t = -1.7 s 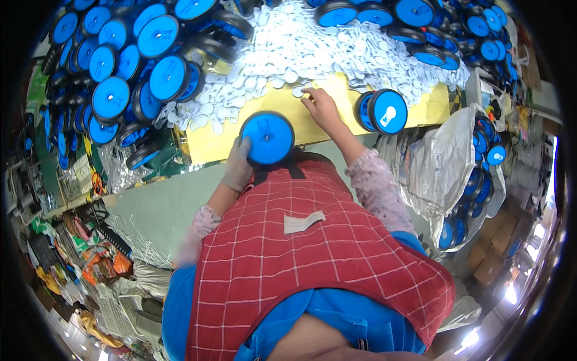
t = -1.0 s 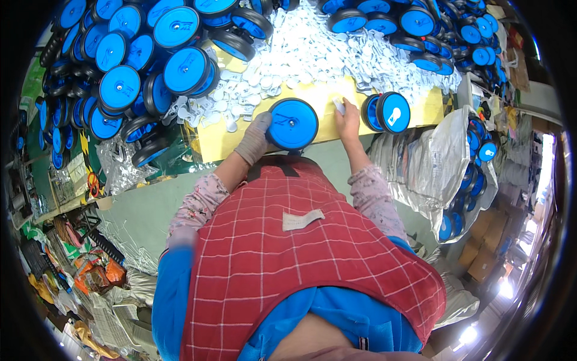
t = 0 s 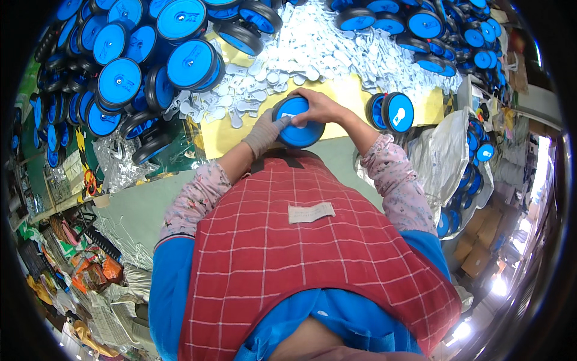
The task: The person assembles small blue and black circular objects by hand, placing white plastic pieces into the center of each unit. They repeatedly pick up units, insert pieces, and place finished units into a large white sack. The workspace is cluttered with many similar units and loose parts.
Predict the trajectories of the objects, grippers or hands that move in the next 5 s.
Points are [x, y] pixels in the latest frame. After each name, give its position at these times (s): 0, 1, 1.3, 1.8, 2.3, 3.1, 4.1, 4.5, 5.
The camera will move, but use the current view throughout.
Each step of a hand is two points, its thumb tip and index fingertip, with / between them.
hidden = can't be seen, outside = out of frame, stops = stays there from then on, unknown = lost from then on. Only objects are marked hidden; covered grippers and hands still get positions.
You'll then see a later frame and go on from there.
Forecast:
blue and black double wheel: [298, 121] [300, 117] [299, 117] [301, 118] [368, 105] stops
blue and black double wheel: [193, 64] [193, 64] [193, 64] [193, 64] [195, 63] [297, 120] [297, 114] stops
white plastic clip: hidden [313, 79] [337, 93] [298, 115] [370, 104] stops
white plastic clip: hidden hidden hidden hidden hidden [301, 120] [288, 120] [291, 117] hidden
left hand: [289, 118]/[283, 113] [305, 99]/[299, 88] [279, 105]/[284, 108] [290, 114]/[283, 106] [199, 83]/[207, 80] [281, 87]/[275, 84] [272, 112]/[279, 112] [285, 118]/[274, 110] [292, 145]/[293, 127]
right hand: [293, 118]/[292, 98] [315, 85]/[317, 74] [325, 97]/[328, 81] [297, 117]/[308, 91] [365, 94]/[365, 75] [311, 124]/[310, 112] [296, 126]/[290, 119] [291, 120]/[292, 84] [317, 81]/[321, 77]

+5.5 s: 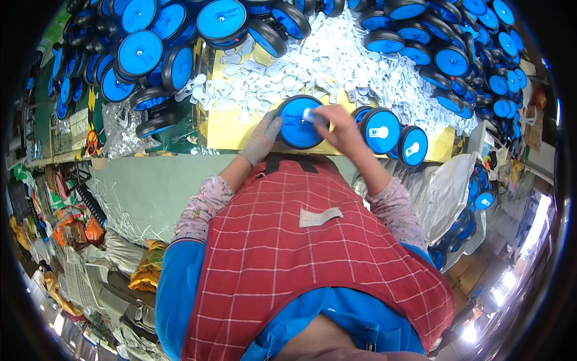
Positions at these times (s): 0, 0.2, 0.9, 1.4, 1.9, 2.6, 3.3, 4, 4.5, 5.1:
blue and black double wheel: [379, 130] [379, 130] [379, 130] [381, 186] [488, 254] hidden hidden hidden hidden hidden
blue and black double wheel: [301, 122] [302, 121] [305, 134] [407, 141] [499, 232] hidden hidden hidden hidden hidden
blue and black double wheel: [222, 21] [222, 21] [222, 21] [218, 19] [195, 49] [260, 82] [272, 122] [283, 120] [282, 119] [289, 117]
white plastic clip: [379, 133] [379, 133] [379, 133] [375, 190] hidden hidden hidden hidden hidden hidden
white plastic clip: [309, 115] [296, 119] [299, 129] [385, 144] hidden hidden hidden hidden hidden hidden
white plastic clip: hidden hidden hidden hidden hidden hidden [317, 102] [299, 113] [284, 119] hidden
left hand: [280, 119]/[282, 113] [287, 116]/[289, 110] [285, 114]/[287, 107] [206, 39]/[195, 20] [179, 65]/[160, 54] [190, 79]/[198, 74] [260, 118]/[261, 116] [265, 112]/[268, 113] [278, 119]/[275, 114] [271, 133]/[276, 123]
right hand: [318, 126]/[315, 113] [300, 126]/[302, 114] [315, 126]/[320, 115] [398, 161]/[402, 153] [484, 232]/[489, 238] [439, 151]/[441, 147] [318, 107]/[325, 105] [301, 121]/[304, 108] [282, 122]/[287, 103] [324, 106]/[331, 102]

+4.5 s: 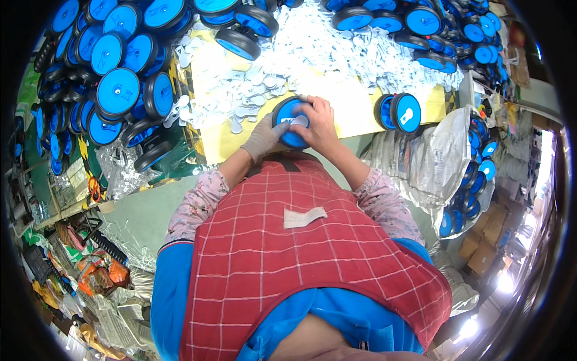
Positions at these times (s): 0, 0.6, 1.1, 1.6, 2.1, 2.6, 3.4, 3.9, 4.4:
blue and black double wheel: [297, 122] [299, 117] [301, 118] [301, 119] [312, 130] [390, 109] stops
blue and black double wheel: [247, 32] [247, 32] [247, 32] [247, 32] [247, 32] [249, 32] [305, 122] [302, 125] [296, 121]
white plastic clip: hidden [326, 87] [315, 96] [294, 116] [308, 127] [340, 119] [392, 108] stops
white plastic clip: hidden hidden hidden hidden hidden [361, 83] [314, 123] [298, 122] hidden
left hand: [289, 123]/[283, 118] [283, 139]/[285, 127] [279, 123]/[268, 107] [278, 114]/[285, 108] [294, 127]/[289, 120] [241, 53]/[247, 35] [289, 120]/[290, 122] [295, 123]/[287, 116] [292, 139]/[293, 126]
right hand: [295, 125]/[296, 104] [326, 97]/[332, 91] [324, 101]/[314, 98] [298, 127]/[299, 119] [310, 127]/[310, 101] [366, 90]/[365, 84] [321, 130]/[316, 116] [298, 128]/[304, 97] [330, 83]/[337, 80]

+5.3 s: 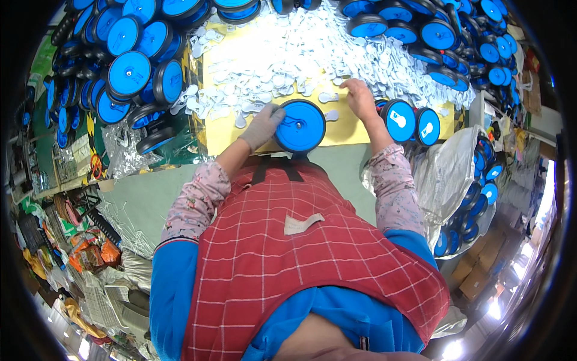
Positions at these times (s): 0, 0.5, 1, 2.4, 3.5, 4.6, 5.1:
blue and black double wheel: [299, 125] [299, 126] [295, 127] [348, 120] stops
blue and black double wheel: [151, 128] [151, 128] [151, 128] [145, 127] [246, 124] [246, 124] [238, 123]
white plastic clip: [341, 83] [316, 116] [290, 124] [353, 120] stops
left hand: [285, 111]/[282, 109] [275, 114]/[289, 117] [288, 121]/[289, 118] [172, 139]/[155, 117] [237, 118]/[242, 111] [245, 155]/[246, 140] [218, 121]/[215, 109]
right hand: [351, 93]/[343, 87] [320, 124]/[324, 111] [293, 128]/[296, 107] [357, 96]/[356, 81] [265, 126]/[260, 114] [285, 96]/[277, 93] [274, 107]/[272, 86]

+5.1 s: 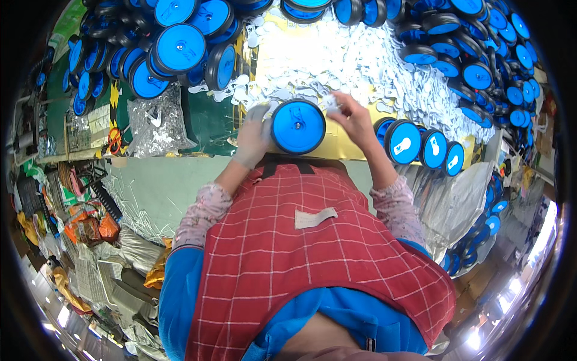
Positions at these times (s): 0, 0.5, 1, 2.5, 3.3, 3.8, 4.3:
blue and black double wheel: [298, 126] [304, 126] [301, 129] [366, 131] stops
blue and black double wheel: [220, 66] [220, 66] [220, 66] [263, 125] stops
white plastic clip: [332, 105] [300, 126] [294, 123] [367, 135] stops
left hand: [271, 118]/[268, 106] [287, 110]/[294, 111] [292, 124]/[286, 112] [252, 122]/[249, 109] [260, 107]/[271, 105] [260, 123]/[257, 107] [267, 148]/[266, 129]
right hand: [329, 116]/[330, 95] [305, 140]/[306, 124] [295, 129]/[310, 101] [272, 132]/[269, 118] [274, 134]/[270, 118] [261, 130]/[280, 96] [304, 89]/[307, 90]

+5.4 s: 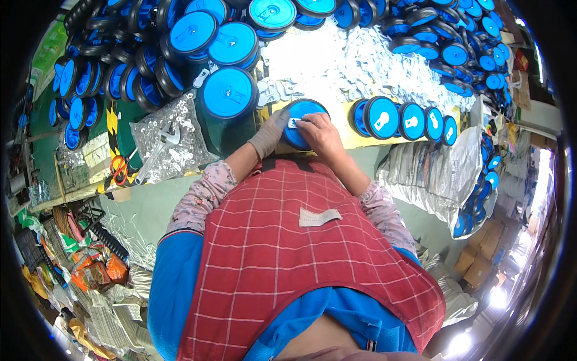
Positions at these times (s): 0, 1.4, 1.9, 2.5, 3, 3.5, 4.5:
blue and black double wheel: [378, 117] [504, 196] hidden hidden hidden hidden hidden
blue and black double wheel: [305, 124] [504, 173] hidden hidden hidden hidden hidden
blue and black double wheel: [228, 93] [228, 93] [228, 93] [228, 93] [225, 95] [305, 136] [305, 137]
white plastic clip: hidden hidden hidden [329, 111] [326, 121] [349, 121] [304, 138]
left hand: [290, 114]/[291, 114] [325, 132]/[322, 131] [307, 138]/[304, 139] [268, 126]/[267, 120] [219, 112]/[210, 101] [316, 102]/[314, 98] [299, 133]/[294, 128]
right hand: [304, 134]/[299, 120] [495, 181]/[504, 185] [475, 173]/[481, 174] [339, 119]/[334, 113] [330, 127]/[330, 116] [343, 129]/[352, 115] [326, 104]/[324, 101]

